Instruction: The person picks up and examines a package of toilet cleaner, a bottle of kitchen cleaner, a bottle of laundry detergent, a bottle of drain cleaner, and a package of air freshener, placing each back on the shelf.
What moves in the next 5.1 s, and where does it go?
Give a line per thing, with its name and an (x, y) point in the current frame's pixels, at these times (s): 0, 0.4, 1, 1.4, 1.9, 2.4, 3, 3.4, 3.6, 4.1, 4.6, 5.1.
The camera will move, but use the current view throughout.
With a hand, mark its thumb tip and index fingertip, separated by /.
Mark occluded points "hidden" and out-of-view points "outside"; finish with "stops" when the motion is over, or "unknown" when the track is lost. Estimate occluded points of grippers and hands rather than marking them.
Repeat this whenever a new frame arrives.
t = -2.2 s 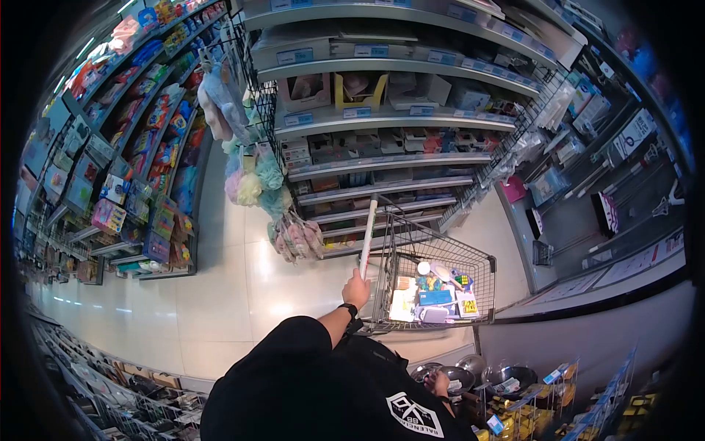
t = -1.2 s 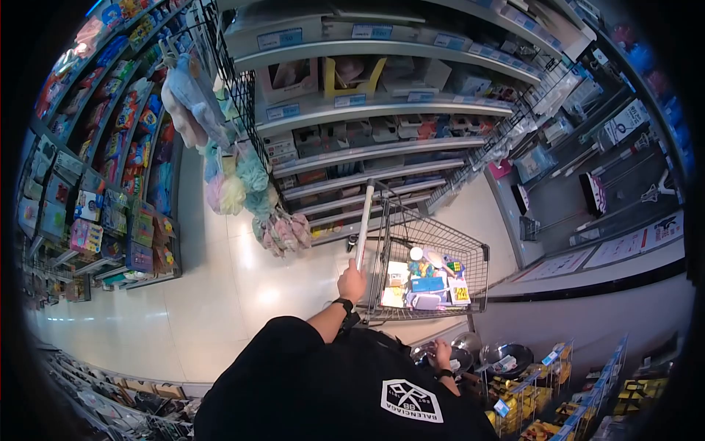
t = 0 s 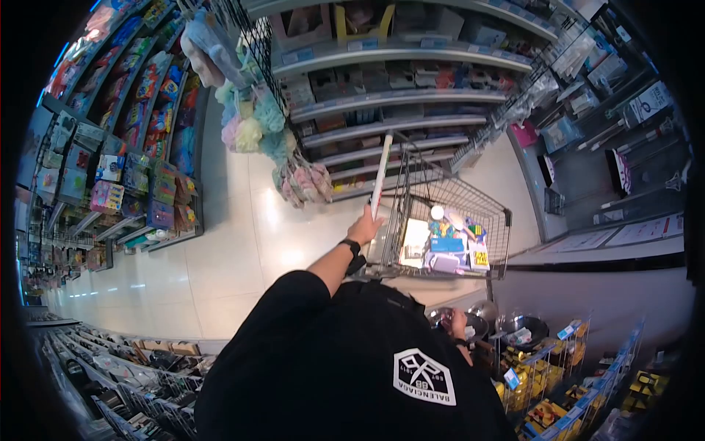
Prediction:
metal shopping cart: (443, 218) (446, 225) (440, 231) (432, 239) (429, 244) (419, 231) (393, 217) (388, 236) (380, 244) (348, 250) (309, 262) (267, 268)
left hand: (382, 220)/(369, 210) (383, 228)/(370, 218) (382, 234)/(368, 223) (379, 251)/(364, 235) (376, 251)/(361, 236) (379, 250)/(362, 230) (273, 237)/(273, 227) (239, 268)/(239, 264) (227, 284)/(227, 281) (198, 288)/(197, 284) (176, 260)/(178, 257) (176, 248)/(180, 244)
right hand: (453, 307)/(450, 309) (447, 306)/(443, 306) (452, 291)/(447, 291) (440, 282)/(435, 282) (432, 283)/(430, 283) (422, 277)/(423, 274) (378, 215)/(398, 214) (355, 236)/(374, 226) (349, 243)/(366, 232) (322, 267)/(338, 254) (277, 278)/(290, 278) (235, 279)/(242, 280)

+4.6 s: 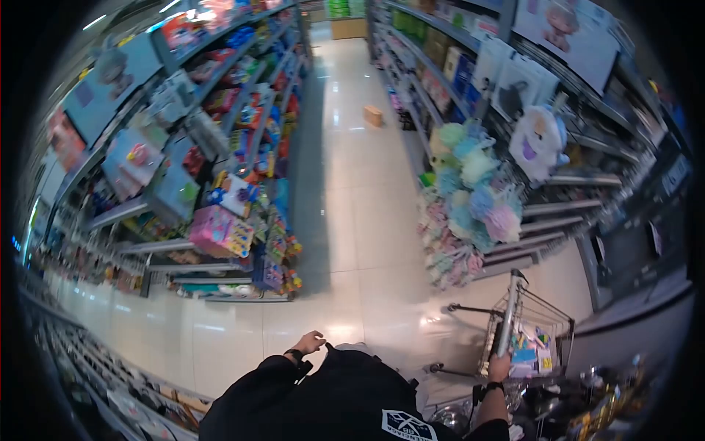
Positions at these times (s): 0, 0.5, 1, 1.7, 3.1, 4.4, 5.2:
metal shopping cart: (531, 336) (500, 340) (485, 359) (434, 354) (410, 353) (421, 337) (341, 366)
purple toilet cleaner pack: hidden hidden hidden hidden (457, 375) (459, 392) (347, 432)
lavender plastic item: (524, 367) (524, 367) (524, 367) (524, 367) (426, 372) (369, 357) (369, 357)
blue printed box: (524, 355) (524, 355) (524, 355) (460, 372) (422, 341) stops
left hand: (326, 340)/(322, 336) (333, 326)/(331, 320) (422, 325)/(419, 311) (405, 319)/(397, 312) (400, 316)/(394, 304) (390, 295)/(383, 278) (286, 350)/(287, 337)
right hand: (494, 356)/(502, 354) (454, 362)/(458, 363) (422, 373)/(429, 364) (447, 380)/(454, 386) (436, 373)/(443, 371) (447, 405)/(450, 406) outside

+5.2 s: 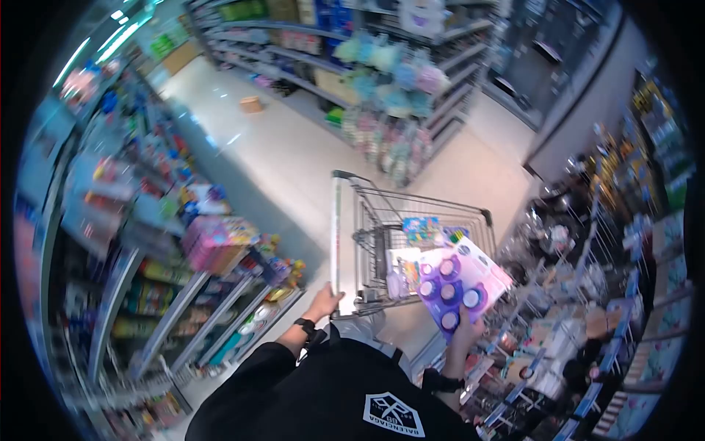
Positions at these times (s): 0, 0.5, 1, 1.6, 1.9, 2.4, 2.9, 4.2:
metal shopping cart: (402, 243) (347, 289) (317, 362) stops
purple toilet cleaner pack: (460, 284) (391, 341) (238, 392) (172, 402) (163, 414) (149, 425) (154, 409) (145, 406)
left hand: (344, 293)/(334, 285) (319, 347)/(312, 339) (212, 392)/(224, 380) (162, 403)/(166, 394) (156, 407)/(165, 407) (158, 418)/(165, 414) (151, 412)/(154, 406) (153, 422)/(149, 415)
right hand: (464, 305)/(465, 303) (396, 356)/(406, 344) (259, 408)/(264, 389) (179, 411)/(179, 401) outside outside/(156, 438) (161, 414)/(160, 405) (162, 421)/(160, 407)

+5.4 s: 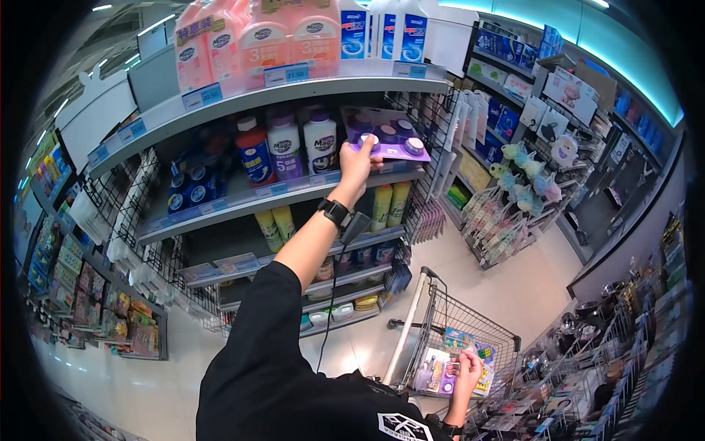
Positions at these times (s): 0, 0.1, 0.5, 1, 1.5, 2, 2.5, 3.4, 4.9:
metal shopping cart: (454, 344) (454, 344) (454, 344) (463, 342) (465, 329) (457, 328) (444, 325) (450, 312) (405, 378)
purple toilet cleaner pack: (449, 375) (449, 375) (449, 375) (449, 375) (456, 376) (452, 374) (446, 370) (427, 352) (308, 336)
left hand: (372, 136)/(367, 141) (367, 134)/(364, 143) (364, 155)/(368, 156) (415, 321)/(412, 301) (416, 318)/(409, 304) (408, 317)/(400, 302) (393, 317)/(386, 303) (382, 320)/(381, 319) (295, 382)/(283, 354)
right hand: (464, 355)/(463, 351) (462, 356)/(462, 353) (455, 366)/(457, 361) (468, 357)/(465, 357) (449, 383)/(451, 379) (456, 371)/(450, 377) (444, 368)/(442, 379) (418, 363)/(425, 359) (310, 381)/(323, 357)

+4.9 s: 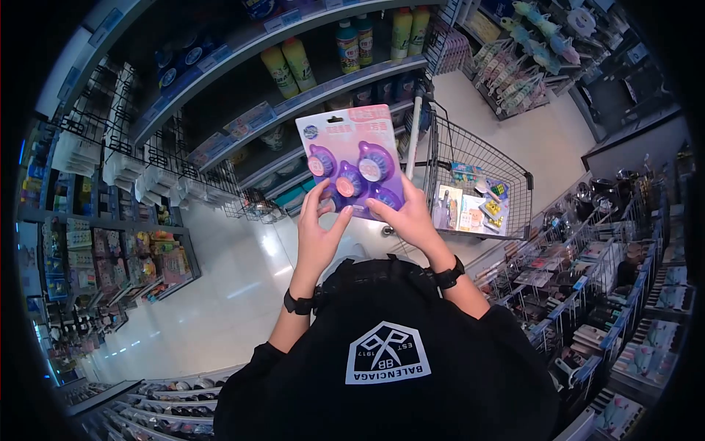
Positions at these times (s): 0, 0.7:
purple toilet cleaner pack: (350, 160) (319, 189)
left hand: (351, 210)/(329, 181) (272, 222)/(293, 197)
right hand: (370, 203)/(378, 171) (379, 195)/(394, 162)

